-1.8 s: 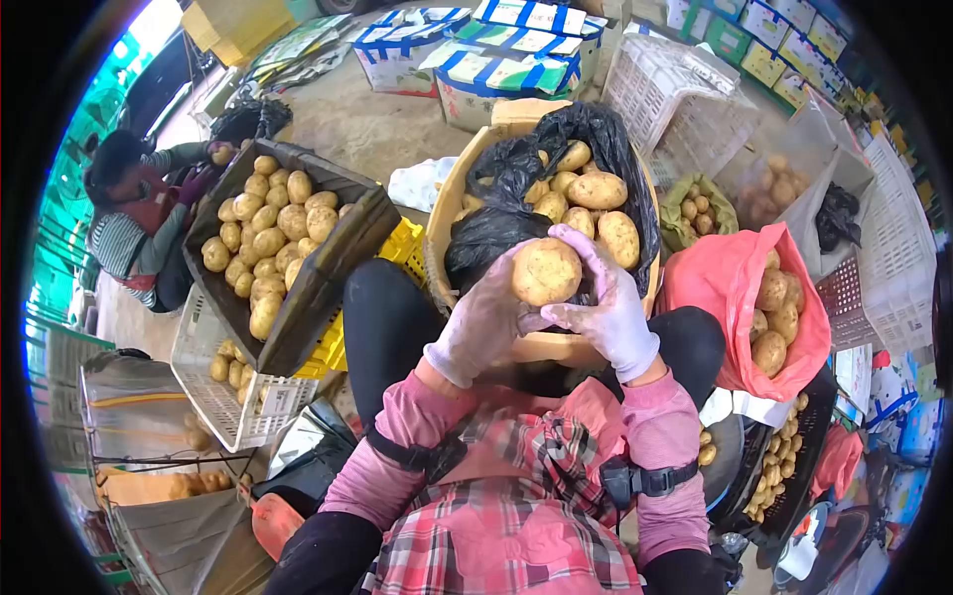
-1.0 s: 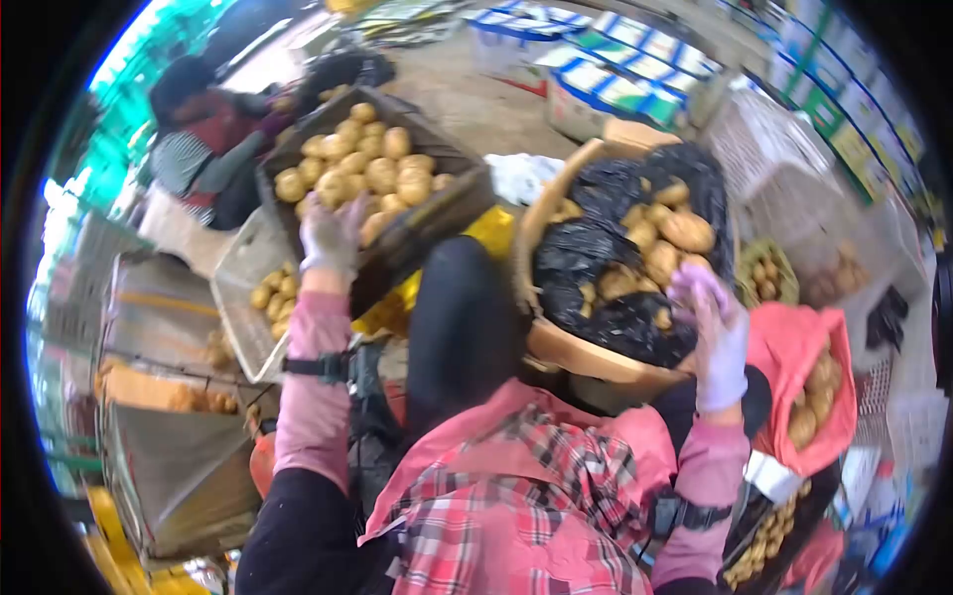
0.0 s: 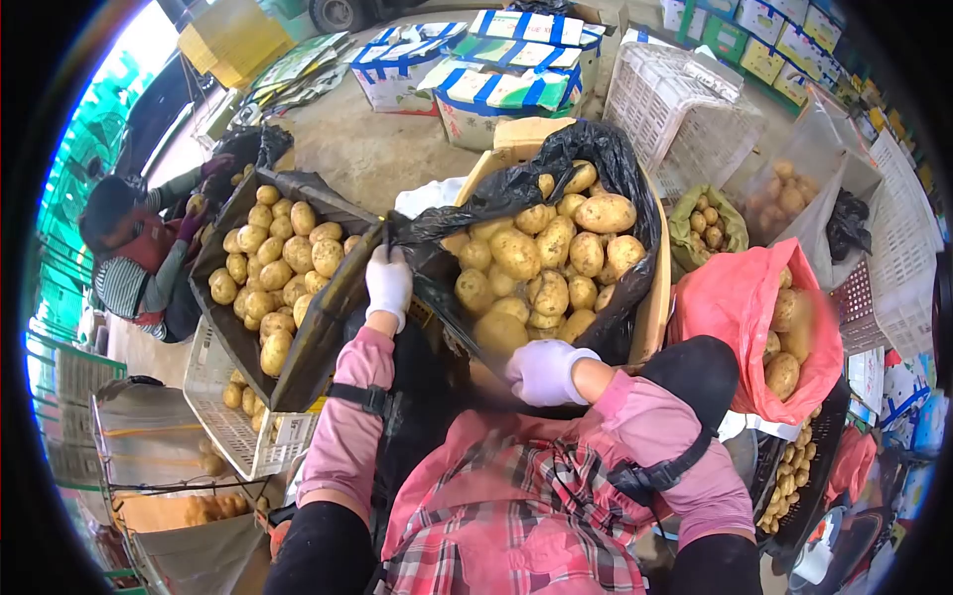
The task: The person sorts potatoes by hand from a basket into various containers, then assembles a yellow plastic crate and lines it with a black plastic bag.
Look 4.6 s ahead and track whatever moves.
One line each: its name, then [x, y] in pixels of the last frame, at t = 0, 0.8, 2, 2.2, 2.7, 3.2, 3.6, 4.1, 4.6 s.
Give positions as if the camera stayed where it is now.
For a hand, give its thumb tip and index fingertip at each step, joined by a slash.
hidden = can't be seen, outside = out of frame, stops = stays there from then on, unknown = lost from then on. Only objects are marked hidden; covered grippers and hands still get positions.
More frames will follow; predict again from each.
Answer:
black plastic bag: [529, 245] [537, 272] [549, 262] stops
large yellow potato: [515, 253] [515, 253] [554, 266] [574, 292] [570, 301] [562, 316] [558, 321] [578, 350] [206, 393]
left hand: [400, 249]/[401, 252] [463, 401]/[461, 375] [555, 272]/[541, 228] [546, 279]/[556, 246] [563, 315]/[540, 273] [578, 356]/[560, 266] [550, 341]/[548, 273] [560, 370]/[554, 311] [189, 401]/[199, 384]
right hand: [525, 392]/[524, 391] [535, 430]/[529, 418] [578, 311]/[600, 267] [584, 314]/[597, 267] [618, 290]/[590, 271] [598, 332]/[596, 264] [601, 314]/[587, 267] [603, 305]/[589, 303] [641, 284]/[622, 276]

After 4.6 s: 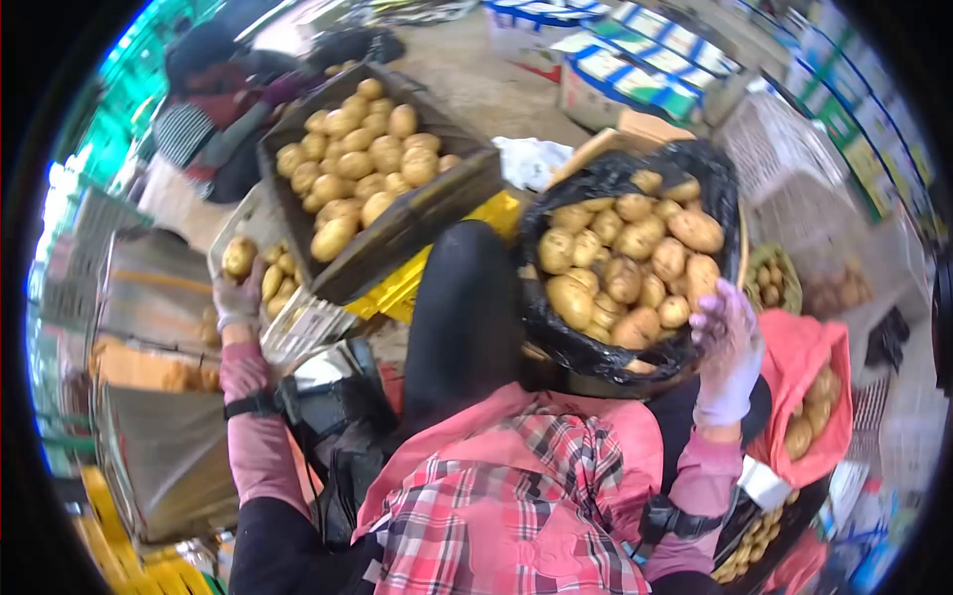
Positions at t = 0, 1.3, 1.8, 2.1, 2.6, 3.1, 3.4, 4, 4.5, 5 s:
speckled oval potato: [695, 231] [720, 208] [238, 247] hidden hidden hidden hidden hidden hidden hidden
left hand: [220, 258]/[236, 245] [729, 180]/[740, 203] [201, 249]/[235, 229] [384, 142]/[406, 129] [723, 490]/[732, 470] [669, 264]/[664, 241] [690, 251]/[686, 238] [669, 273]/[668, 233] [671, 263]/[661, 255] [680, 300]/[666, 233]
right hand: [739, 297]/[722, 285] [817, 283]/[805, 269] [787, 292]/[772, 268] [796, 293]/[782, 277] [793, 288]/[779, 274] [805, 289]/[793, 276] [794, 287]/[789, 272] [673, 308]/[709, 254] [695, 296]/[711, 252] [710, 295]/[718, 254]

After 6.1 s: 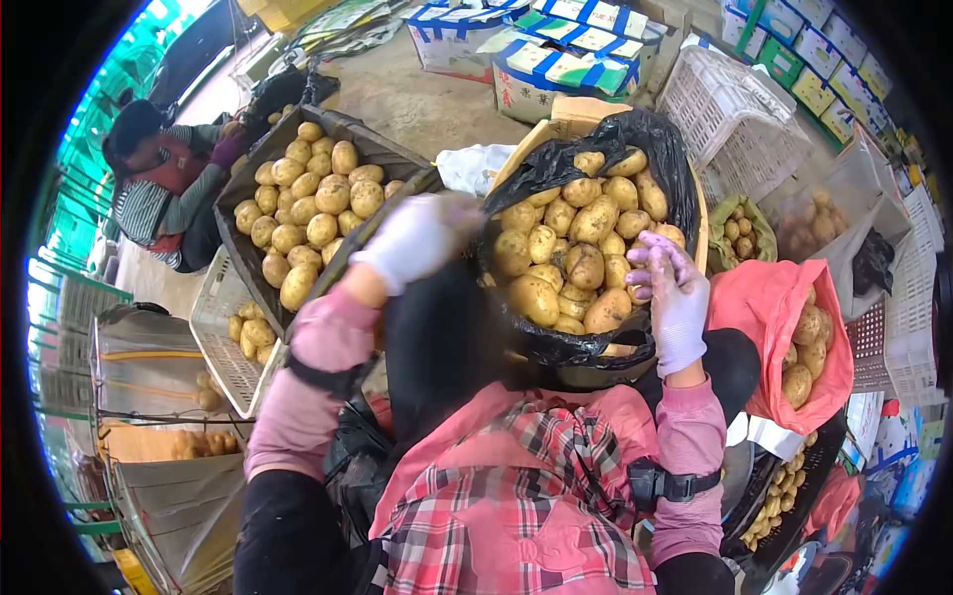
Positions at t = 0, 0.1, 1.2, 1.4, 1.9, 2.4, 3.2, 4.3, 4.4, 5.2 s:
oval yellow potato: [511, 251] [515, 254] [605, 277] [611, 266] [588, 262] [314, 244] hidden hidden hidden hidden
blemished yellow potato: hidden hidden hidden hidden hidden hidden hidden [606, 265] [624, 283] [599, 296]
left hand: [476, 221]/[471, 207] [528, 242]/[511, 232] [585, 244]/[603, 247] [576, 251]/[593, 262] [581, 253]/[575, 218] [301, 228]/[289, 230] [336, 224]/[322, 214] [589, 270]/[601, 244] [610, 285]/[621, 256] [571, 265]/[608, 250]
right hand: [655, 247]/[643, 236] [655, 249]/[643, 238] [609, 286]/[644, 245] [622, 282]/[648, 238] [611, 294]/[626, 229] [638, 264]/[629, 248] [668, 261]/[659, 245] [606, 291]/[639, 226] [610, 281]/[635, 237] [573, 359]/[566, 348]

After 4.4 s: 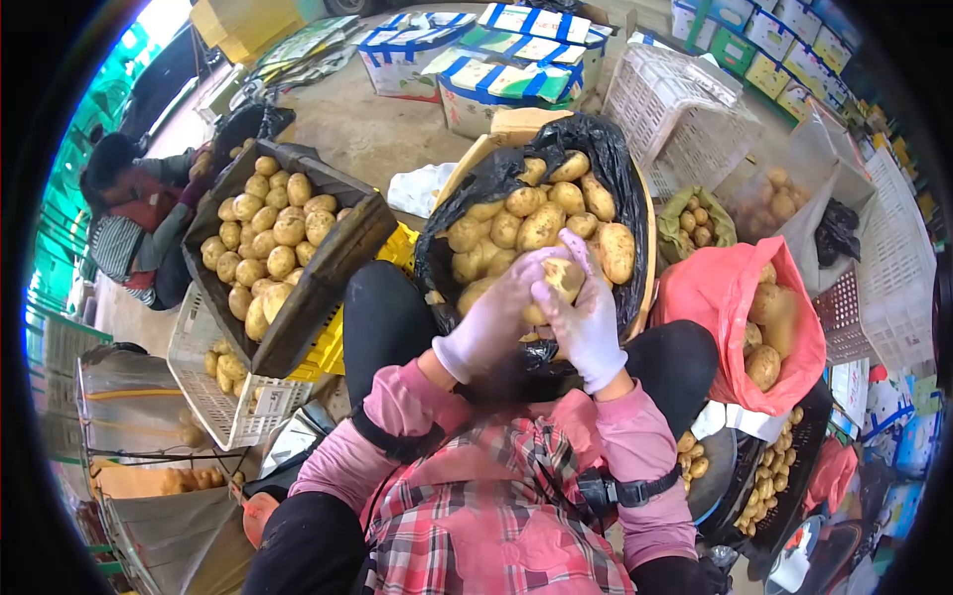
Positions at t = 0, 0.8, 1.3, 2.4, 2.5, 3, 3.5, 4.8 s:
blemished yellow potato: [554, 286] [519, 301] hidden hidden hidden hidden hidden hidden
smooth tan potato: hidden hidden hidden hidden hidden [512, 245] [496, 266] hidden
left hand: [540, 289]/[550, 259] [482, 274]/[529, 255] [249, 332]/[236, 313] [480, 244]/[467, 234] [491, 251]/[471, 249] [483, 240]/[498, 213] [484, 303]/[478, 231] [310, 247]/[299, 244]
right hand: [537, 285]/[562, 239] [520, 366]/[513, 356] [504, 356]/[495, 330] [579, 223]/[578, 210] [581, 226]/[580, 213] [506, 271]/[533, 209] [499, 298]/[514, 222] [557, 228]/[549, 218]

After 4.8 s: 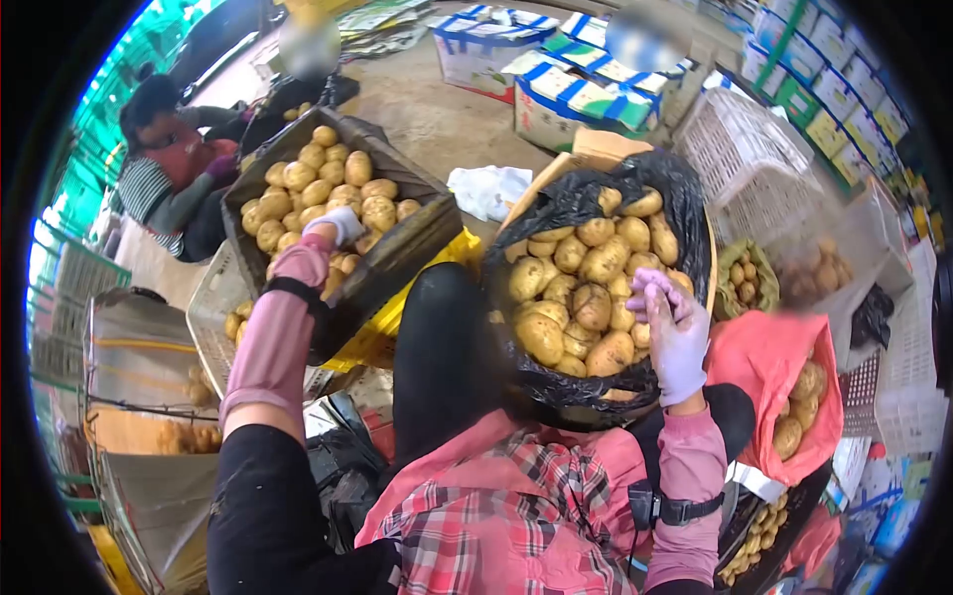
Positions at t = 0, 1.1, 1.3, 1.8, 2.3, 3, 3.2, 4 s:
large oblong potato: [605, 260] [610, 271] [619, 291] [618, 308] [592, 322] [637, 310] [629, 311] [711, 343]
left hand: [366, 233]/[353, 227] [601, 244]/[646, 260] [593, 264]/[632, 280] [601, 309]/[608, 314] [584, 322]/[620, 312] [577, 419]/[568, 395] [583, 334]/[557, 286] [600, 308]/[604, 294]
right hand: [651, 285]/[641, 272] [692, 291]/[701, 259] [638, 341]/[681, 260] [669, 320]/[672, 271] [631, 333]/[639, 278] [636, 362]/[668, 268] [626, 365]/[655, 270] [741, 387]/[761, 314]

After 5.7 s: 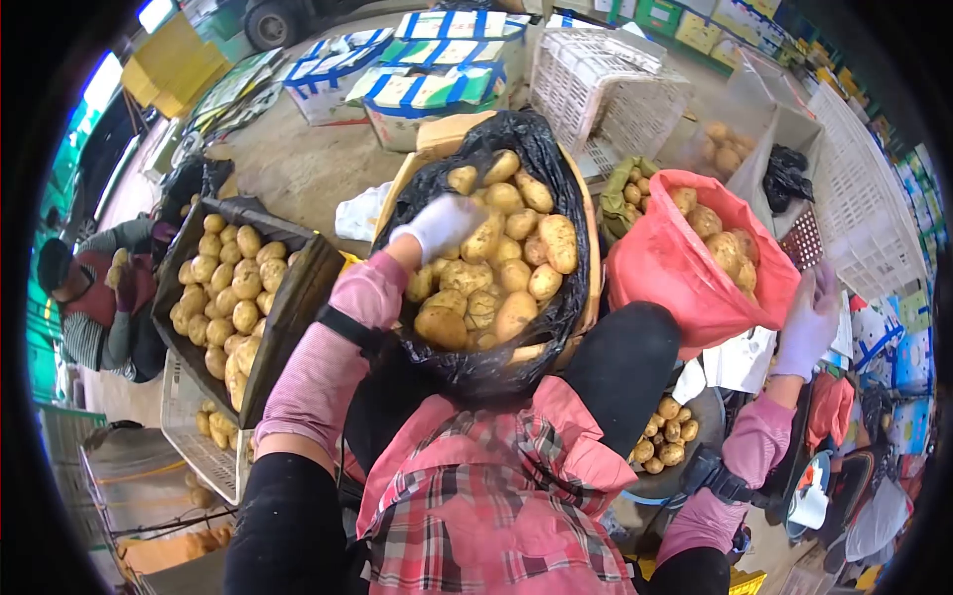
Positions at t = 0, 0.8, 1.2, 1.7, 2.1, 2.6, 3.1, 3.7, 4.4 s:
large lumpy potato: [481, 238] [492, 224] [497, 226] [215, 383] hidden hidden hidden hidden hidden
large golden potato: [441, 324] [441, 324] [441, 324] [441, 324] [441, 324] [446, 328] [483, 272] [454, 275] [459, 277]
left hand: [487, 221]/[478, 220] [511, 235]/[474, 227] [463, 218]/[488, 217] [198, 422]/[218, 372] [186, 377]/[185, 361] [455, 339]/[453, 305] [445, 250]/[470, 250] [428, 286]/[417, 240] [428, 289]/[432, 244]
right hand: [803, 273]/[815, 262] [592, 197]/[586, 187] [553, 207]/[567, 176] [551, 207]/[537, 202] [566, 194]/[552, 191] [569, 195]/[557, 194] [486, 265]/[482, 230] [481, 308]/[471, 227] [508, 252]/[489, 237]

